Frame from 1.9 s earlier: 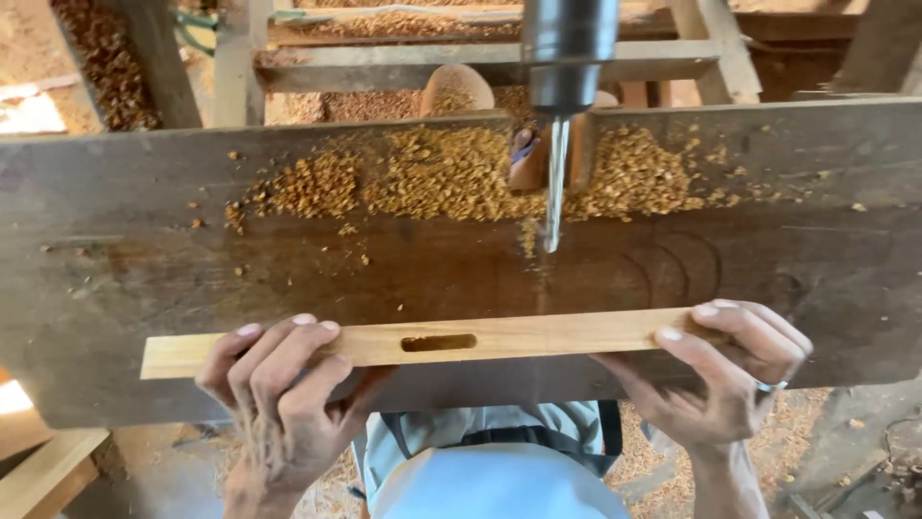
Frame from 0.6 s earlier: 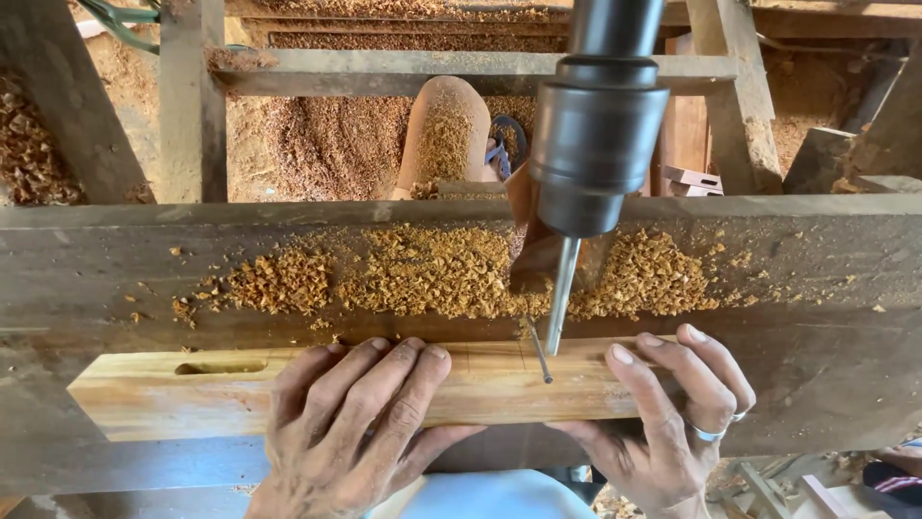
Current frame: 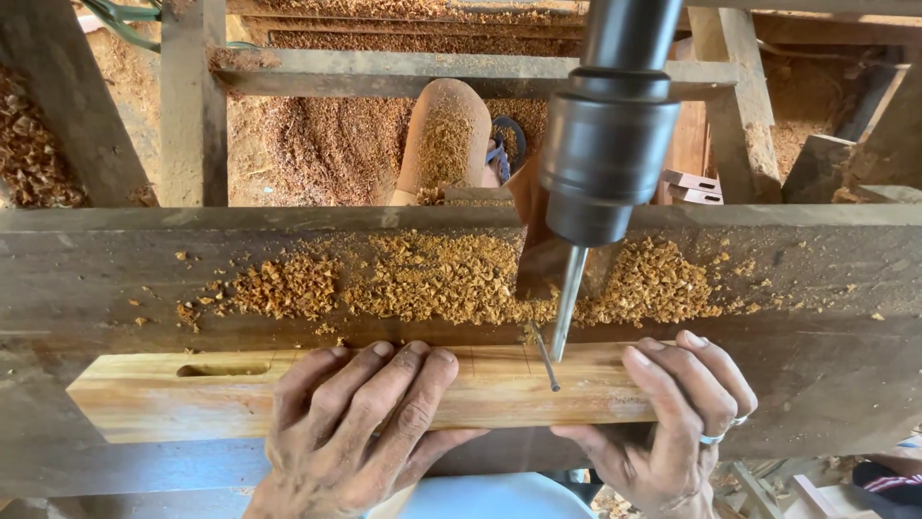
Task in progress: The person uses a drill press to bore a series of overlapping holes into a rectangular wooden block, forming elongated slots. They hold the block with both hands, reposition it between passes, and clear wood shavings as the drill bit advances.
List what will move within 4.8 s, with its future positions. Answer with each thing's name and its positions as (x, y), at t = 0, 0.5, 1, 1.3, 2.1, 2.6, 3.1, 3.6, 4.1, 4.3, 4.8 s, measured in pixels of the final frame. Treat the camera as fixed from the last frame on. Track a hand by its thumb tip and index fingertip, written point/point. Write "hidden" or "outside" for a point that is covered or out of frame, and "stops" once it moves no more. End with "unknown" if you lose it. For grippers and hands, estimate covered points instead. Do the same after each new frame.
rectangular light wooden block with slots: (399, 391) (394, 390) (402, 393) (398, 398) (390, 386) (384, 387) (385, 379) (393, 404) (381, 394) (376, 393) (372, 389)
left hand: (471, 419)/(443, 357) (474, 418)/(440, 354) (466, 434)/(442, 363) (470, 435)/(440, 366) (466, 422)/(438, 352) (466, 422)/(437, 351) (464, 419)/(438, 344) (463, 441)/(434, 367) (463, 433)/(427, 362) (464, 430)/(425, 359) (461, 420)/(421, 353)
right hand: (548, 429)/(635, 357) (550, 424)/(641, 360) (549, 433)/(636, 368) (550, 435)/(644, 371) (550, 430)/(640, 365) (561, 422)/(645, 362) (560, 418)/(640, 345) (550, 435)/(639, 373) (539, 433)/(612, 364) (540, 433)/(613, 362) (543, 429)/(621, 361)

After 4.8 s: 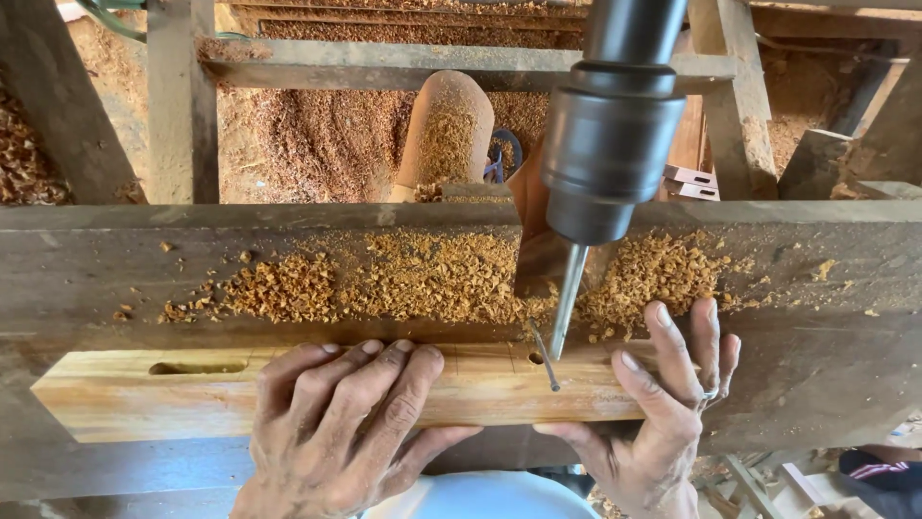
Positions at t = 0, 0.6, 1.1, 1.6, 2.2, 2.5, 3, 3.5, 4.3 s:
right hand: (547, 426)/(625, 357) (550, 413)/(635, 354) (553, 417)/(627, 348) (550, 418)/(635, 349) (550, 428)/(630, 360) (548, 429)/(632, 371) (548, 425)/(636, 367) (548, 426)/(637, 365) (552, 415)/(643, 350)

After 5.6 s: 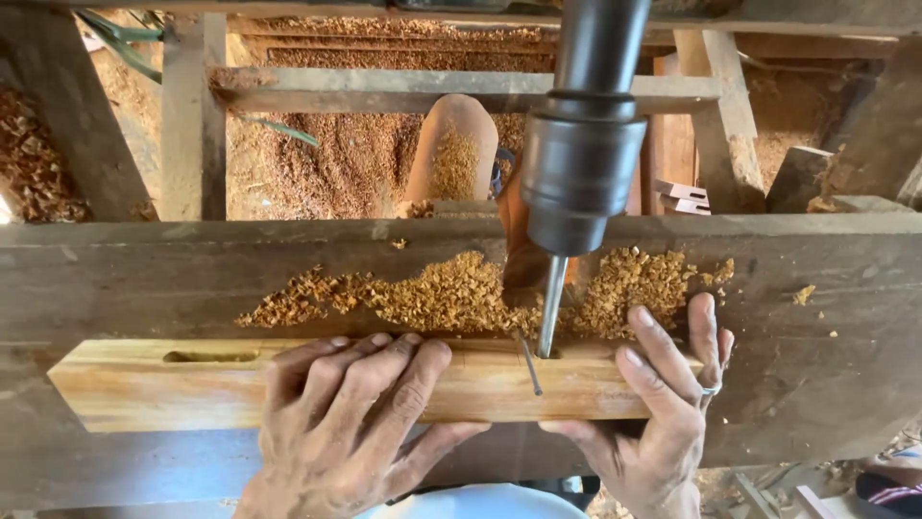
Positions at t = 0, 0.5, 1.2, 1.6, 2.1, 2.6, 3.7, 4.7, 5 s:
rectangular light wooden block with slots: (377, 382) (369, 379) (372, 370) (377, 394) (376, 424) (366, 412) (346, 398) stops
left hand: (476, 420)/(436, 342) (462, 419)/(425, 341) (466, 423)/(432, 344) (465, 427)/(428, 345) (440, 443)/(414, 406) (452, 443)/(413, 367) (450, 425)/(412, 359) (450, 422)/(420, 352) (449, 426)/(420, 353)
right hand: (549, 421)/(635, 357) (542, 419)/(623, 351) (548, 420)/(634, 355) (544, 424)/(632, 356) (548, 453)/(635, 408) (529, 446)/(624, 376) (530, 433)/(622, 366) (532, 428)/(624, 361) (537, 431)/(631, 363)

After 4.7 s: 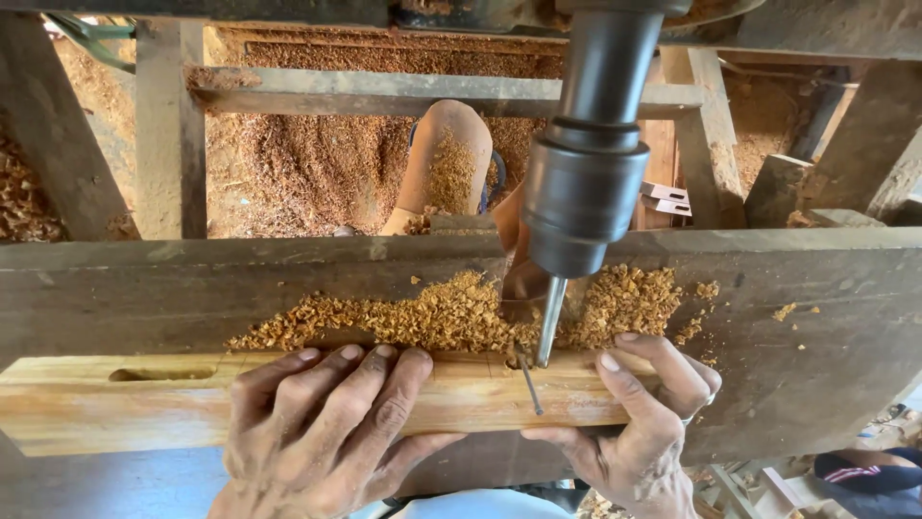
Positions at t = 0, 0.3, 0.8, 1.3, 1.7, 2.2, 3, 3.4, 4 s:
left hand: (446, 424)/(417, 357) (445, 429)/(417, 358) (442, 447)/(415, 377) (445, 446)/(412, 372) (446, 440)/(413, 367) (446, 438)/(413, 367) (445, 442)/(409, 366) (453, 445)/(421, 371) (452, 441)/(419, 364)
right hand: (526, 429)/(617, 365) (531, 432)/(623, 366) (519, 449)/(609, 391) (524, 444)/(610, 385) (526, 441)/(612, 381) (525, 442)/(611, 379) (527, 444)/(614, 378) (533, 445)/(618, 382) (534, 440)/(623, 378)

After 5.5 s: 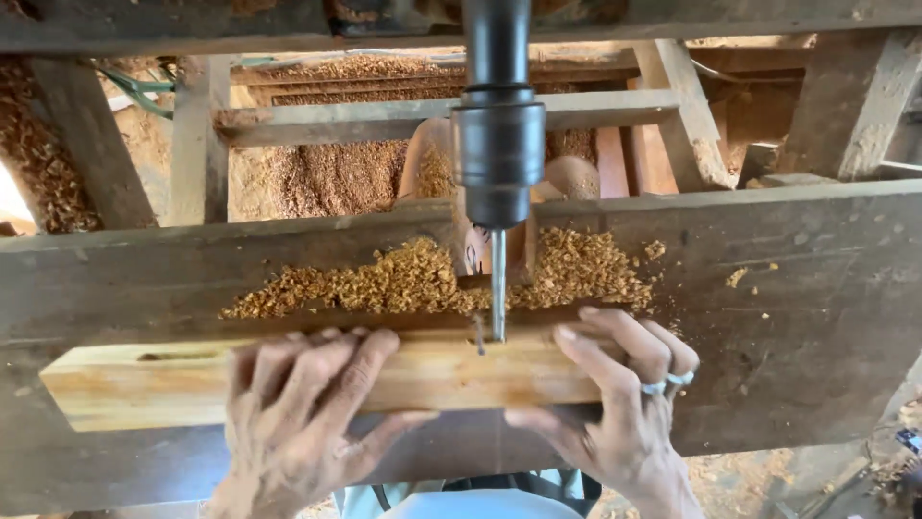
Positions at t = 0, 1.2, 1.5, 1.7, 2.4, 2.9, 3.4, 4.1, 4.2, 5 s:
rectangular light wooden block with slots: (346, 378) (324, 362) (320, 358) (318, 361) (317, 357) (316, 349) (312, 374) (322, 375) (320, 372) (316, 362)
left hand: (417, 412)/(380, 334) (425, 393)/(383, 327) (427, 393)/(385, 327) (425, 395)/(386, 329) (428, 386)/(386, 319) (426, 383)/(387, 315) (420, 394)/(376, 313) (422, 402)/(383, 335) (422, 401)/(384, 335) (423, 396)/(383, 328)
right hand: (507, 411)/(576, 332) (590, 285)/(599, 346) (593, 282)/(595, 344) (597, 283)/(597, 347) (599, 277)/(601, 342) (601, 265)/(601, 330) (611, 274)/(613, 344) (595, 300)/(597, 363) (596, 299)/(599, 363) (603, 292)/(607, 359)

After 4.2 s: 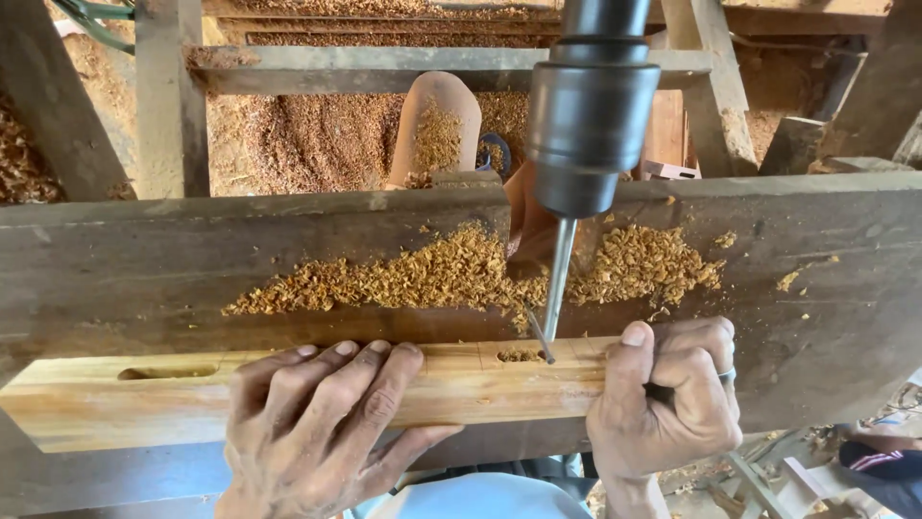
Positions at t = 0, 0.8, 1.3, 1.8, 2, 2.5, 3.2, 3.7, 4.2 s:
rectangular light wooden block with slots: (336, 392) (331, 381) (331, 378) (328, 375) (328, 375) (331, 382) (322, 376) (320, 385) (330, 400)
left hand: (444, 418)/(405, 348) (446, 414)/(406, 342) (446, 411)/(406, 338) (446, 407)/(407, 336) (448, 405)/(411, 332) (444, 417)/(405, 345) (435, 406)/(396, 333) (439, 410)/(398, 334) (434, 425)/(392, 355)
right hand: (641, 316)/(640, 384) (651, 310)/(651, 382) (650, 305)/(650, 375) (654, 300)/(654, 373) (662, 296)/(661, 369) (648, 311)/(646, 378) (650, 305)/(648, 374) (647, 304)/(645, 373) (633, 329)/(630, 393)

